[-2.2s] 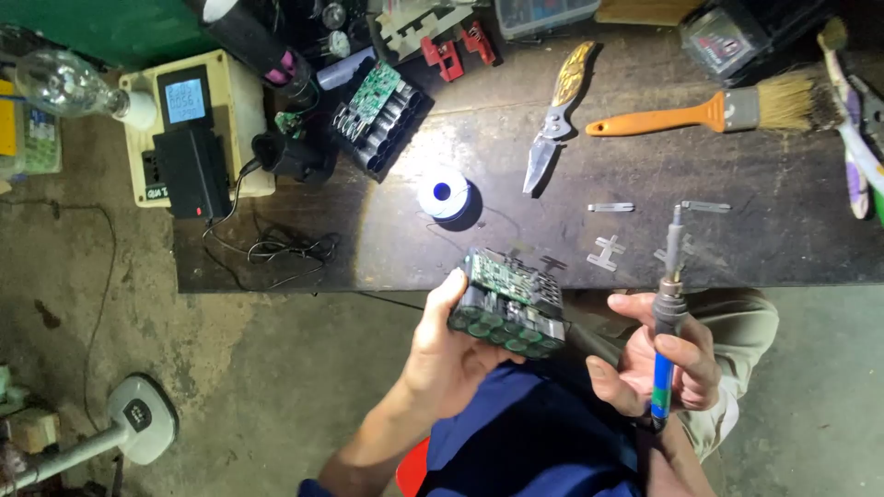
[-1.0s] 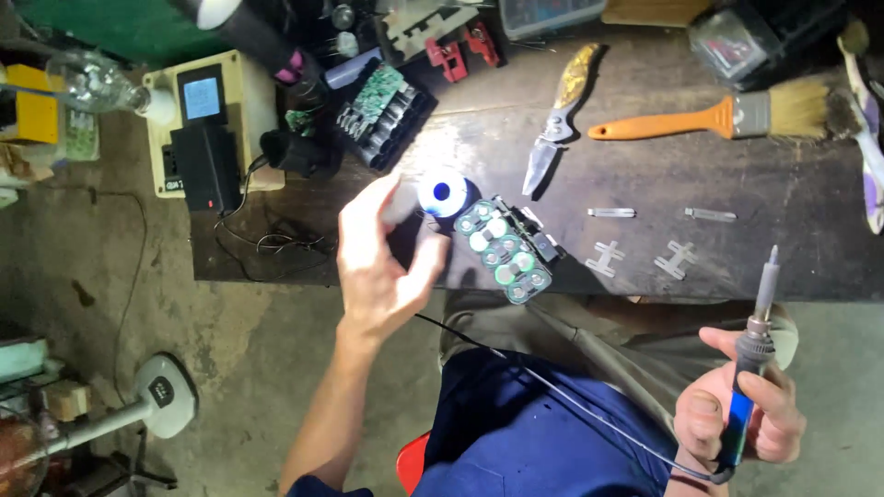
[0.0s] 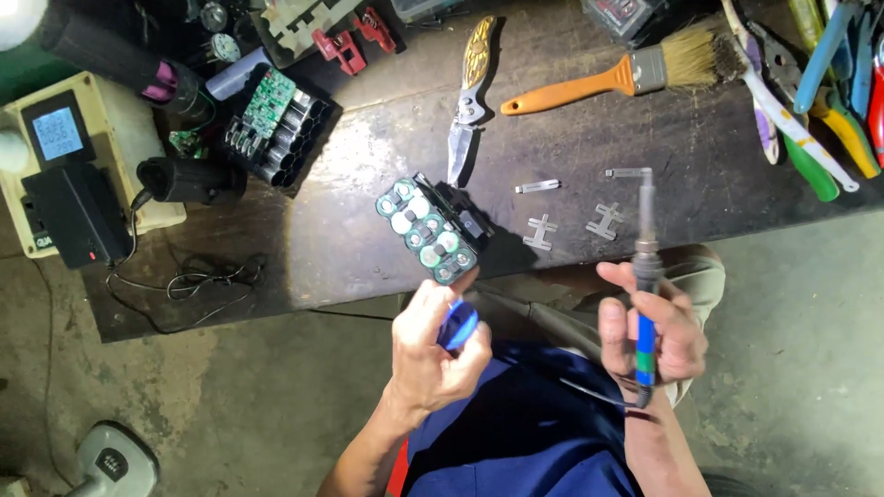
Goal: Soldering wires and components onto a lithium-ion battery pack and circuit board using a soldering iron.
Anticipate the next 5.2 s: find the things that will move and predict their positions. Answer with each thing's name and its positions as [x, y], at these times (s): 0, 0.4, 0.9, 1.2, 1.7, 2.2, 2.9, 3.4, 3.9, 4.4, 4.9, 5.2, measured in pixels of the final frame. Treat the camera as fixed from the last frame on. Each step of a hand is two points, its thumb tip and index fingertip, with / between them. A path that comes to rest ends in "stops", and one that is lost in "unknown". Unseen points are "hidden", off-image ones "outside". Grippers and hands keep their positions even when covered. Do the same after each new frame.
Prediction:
blue-handled soldering iron: [646, 279] [557, 267] [588, 302] [589, 303] [590, 299] [616, 299] [619, 295] [625, 290] [615, 283] [608, 297] [598, 297] [596, 297]
blue spool of solder wire: [457, 324] [458, 339] [496, 352] [504, 356] [511, 355] [509, 376] [439, 359] [449, 335] stops
left hand: [476, 322]/[476, 280] [475, 324]/[486, 316] [517, 331]/[533, 314] [523, 334]/[535, 314] [510, 331]/[520, 295] [518, 352]/[528, 314] [459, 318]/[461, 298] [472, 291]/[474, 277] stops
right hand: [614, 299]/[634, 299] [540, 289]/[545, 284] [539, 348]/[586, 323] [536, 344]/[584, 328] [533, 347]/[588, 325] [560, 329]/[611, 331] [638, 332]/[622, 325] [641, 298]/[634, 281] [634, 285]/[623, 276] [607, 300]/[617, 294] [599, 299]/[601, 298] [598, 299]/[600, 298]

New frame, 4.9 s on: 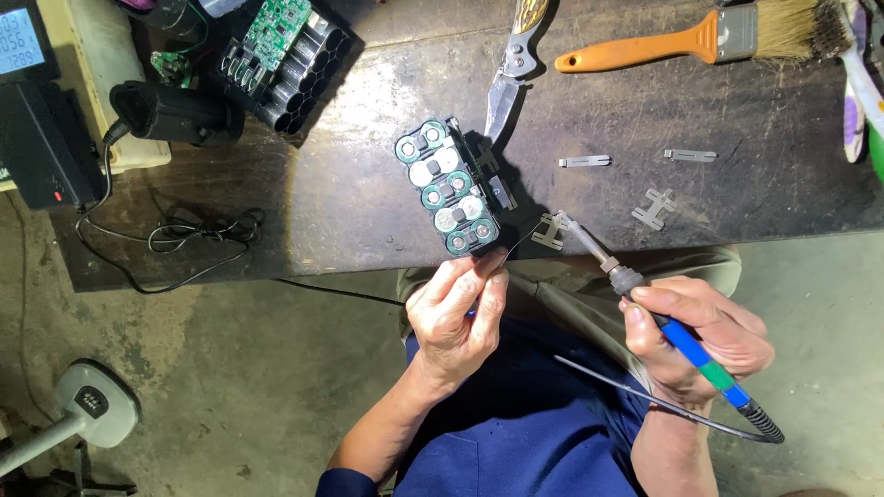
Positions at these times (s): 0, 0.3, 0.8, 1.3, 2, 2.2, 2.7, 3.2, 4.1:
blue-handled soldering iron: [635, 290] [634, 290] [634, 291] [635, 289] [637, 293] [680, 299] [680, 300] [629, 258] [558, 214]
blue spool of solder wire: [467, 312] [467, 312] [470, 313] [471, 313] [473, 314] [437, 348] [328, 269] [347, 273] [349, 258]
left hand: [498, 271]/[500, 253] [496, 272]/[500, 255] [503, 271]/[506, 255] [501, 271]/[507, 254] [505, 276]/[509, 255] [464, 308]/[469, 292] [315, 234]/[321, 209] [367, 235]/[371, 213] [380, 216]/[386, 204]
right hand: [636, 293]/[638, 291] [636, 292]/[637, 291] [634, 294]/[638, 291] [634, 292]/[640, 289] [638, 297]/[642, 294] [677, 298]/[691, 307] [693, 320]/[696, 299] [641, 274]/[658, 260] [567, 223]/[580, 209]

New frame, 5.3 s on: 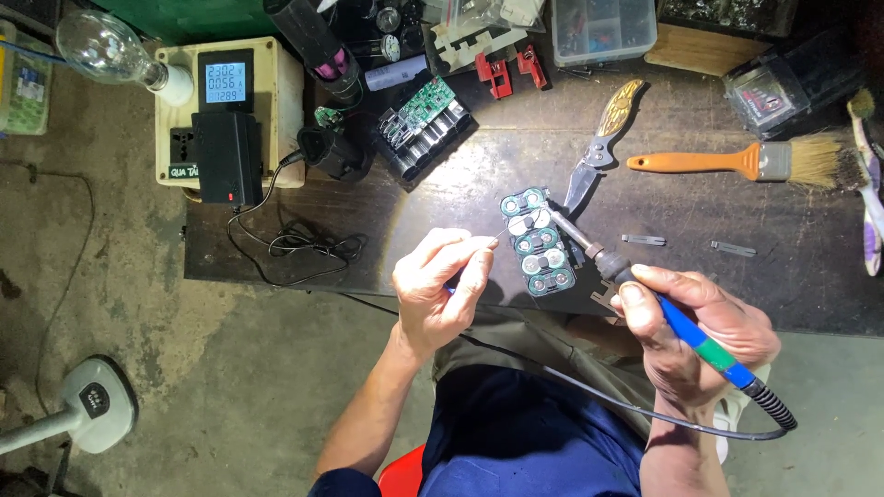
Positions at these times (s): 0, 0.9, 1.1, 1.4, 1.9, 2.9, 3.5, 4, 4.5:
blue-handled soldering iron: [622, 275] [635, 280] [651, 301] [649, 317] [643, 317] [642, 314] [728, 332] [762, 354] [748, 357]
blue spool of solder wire: [452, 282] [453, 280] [450, 299] [458, 307] [458, 309] [461, 305] [419, 247] [411, 241] [411, 241]
left hand: [484, 255]/[489, 243] [487, 249]/[493, 239] [487, 269]/[493, 258] [500, 280]/[506, 272] [504, 283]/[506, 274] [504, 278]/[510, 270] [416, 210]/[425, 203] [600, 349]/[601, 335] [626, 319]/[621, 314]
right hand: [629, 280]/[643, 269] [654, 285]/[657, 273] [666, 312]/[675, 292] [660, 327]/[676, 311] [648, 323]/[664, 310] [647, 322]/[664, 310] [748, 391]/[742, 353] [780, 397]/[769, 372] [756, 400]/[753, 373]

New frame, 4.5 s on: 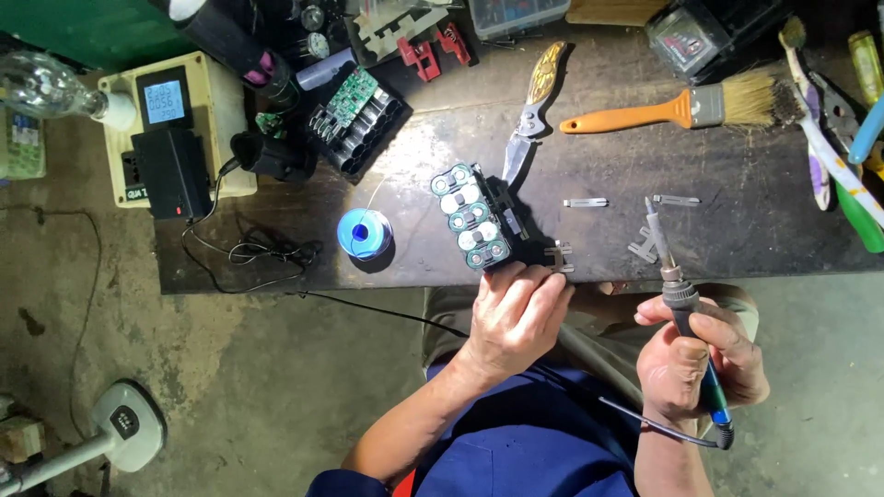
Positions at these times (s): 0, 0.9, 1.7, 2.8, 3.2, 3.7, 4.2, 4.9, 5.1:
blue-handled soldering iron: [684, 306] [678, 288] [625, 229] [590, 235] [563, 254] [544, 235] [545, 233] [520, 225] [520, 227]
H-shaped nickel strip: [558, 257] hidden [459, 199] [467, 194] [472, 197] [471, 199] [470, 196] stops
left hand: [566, 284]/[559, 279] [458, 295]/[444, 293] [429, 190]/[424, 182] [443, 178]/[434, 168] [445, 179]/[433, 170] [447, 189]/[431, 172] stops
right hand: [691, 347]/[692, 322] [692, 320]/[693, 306] [658, 260]/[638, 243] [594, 252]/[611, 233] [565, 271]/[580, 251] [544, 247]/[562, 233] [542, 250]/[560, 235] [506, 245]/[527, 228] [509, 249]/[527, 231]

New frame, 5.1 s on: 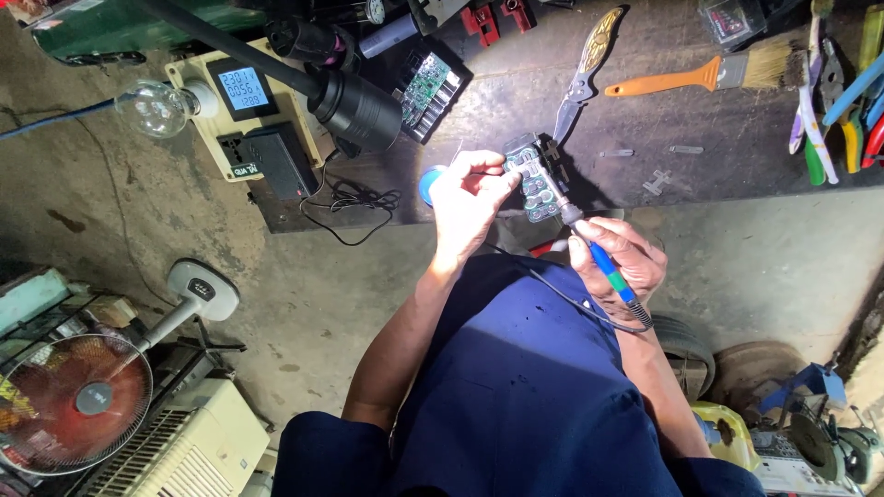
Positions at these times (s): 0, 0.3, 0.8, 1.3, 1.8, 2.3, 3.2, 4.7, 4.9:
blue spool of solder wire: [435, 185] [435, 185] [435, 185] [435, 185] [441, 189] [439, 194] [452, 202] [439, 190] [439, 190]
left hand: [516, 175]/[497, 157] [516, 171]/[496, 154] [519, 178]/[508, 157] [515, 176]/[508, 158] [464, 182]/[439, 159] [464, 188]/[445, 157] [500, 181]/[499, 181] [495, 197]/[493, 207] [495, 197]/[493, 207]

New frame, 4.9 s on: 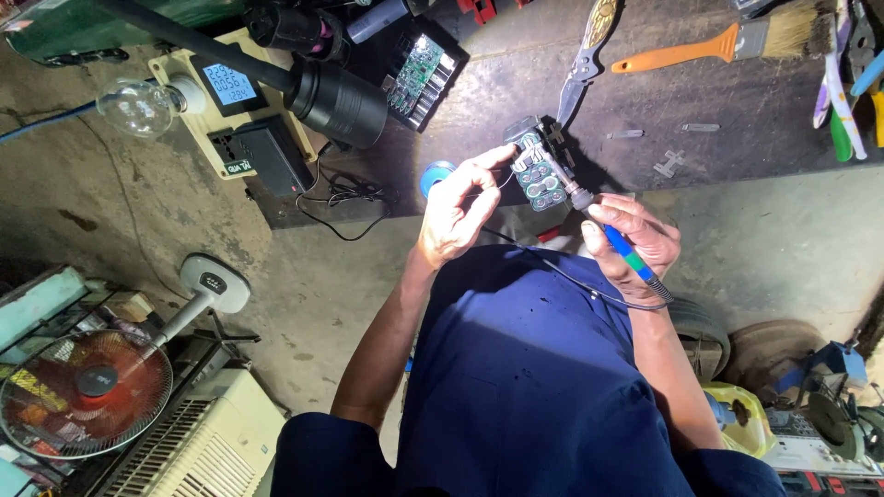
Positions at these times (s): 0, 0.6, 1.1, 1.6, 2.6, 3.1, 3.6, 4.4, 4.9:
left hand: [496, 187]/[494, 198] [463, 173]/[468, 149] [482, 161]/[499, 151] [523, 163]/[516, 141] [523, 165]/[515, 143] [499, 163]/[481, 130] [510, 197]/[513, 189] stops

